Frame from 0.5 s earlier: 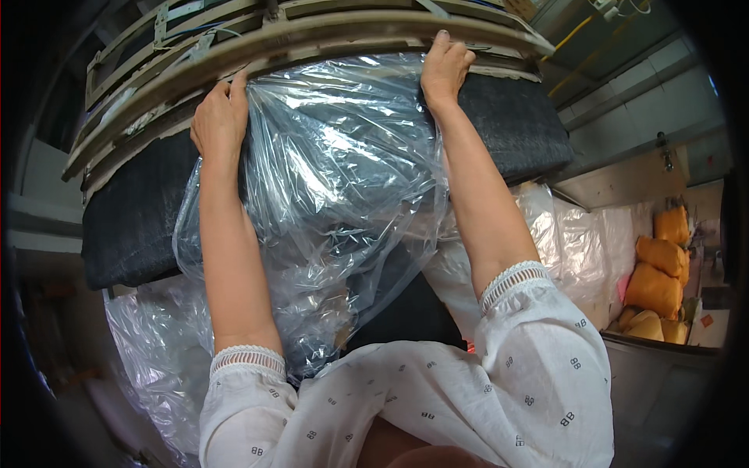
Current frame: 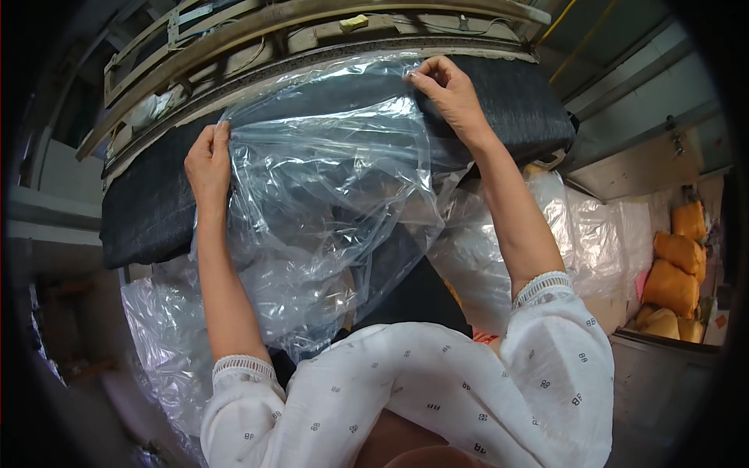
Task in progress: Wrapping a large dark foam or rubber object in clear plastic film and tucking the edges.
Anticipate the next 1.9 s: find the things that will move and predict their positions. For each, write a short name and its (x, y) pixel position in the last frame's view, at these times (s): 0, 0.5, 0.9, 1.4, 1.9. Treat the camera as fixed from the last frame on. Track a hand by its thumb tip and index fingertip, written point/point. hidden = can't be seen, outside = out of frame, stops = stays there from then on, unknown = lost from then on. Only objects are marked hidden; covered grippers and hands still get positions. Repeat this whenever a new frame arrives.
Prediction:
left hand: (226, 123)/(225, 137) (245, 128)/(239, 137) (246, 126)/(242, 136) (243, 125)/(239, 134) (205, 160)/(205, 164)
right hand: (415, 76)/(419, 75) (407, 58)/(403, 51) (369, 36)/(376, 38) (363, 33)/(370, 27) (406, 37)/(411, 28)

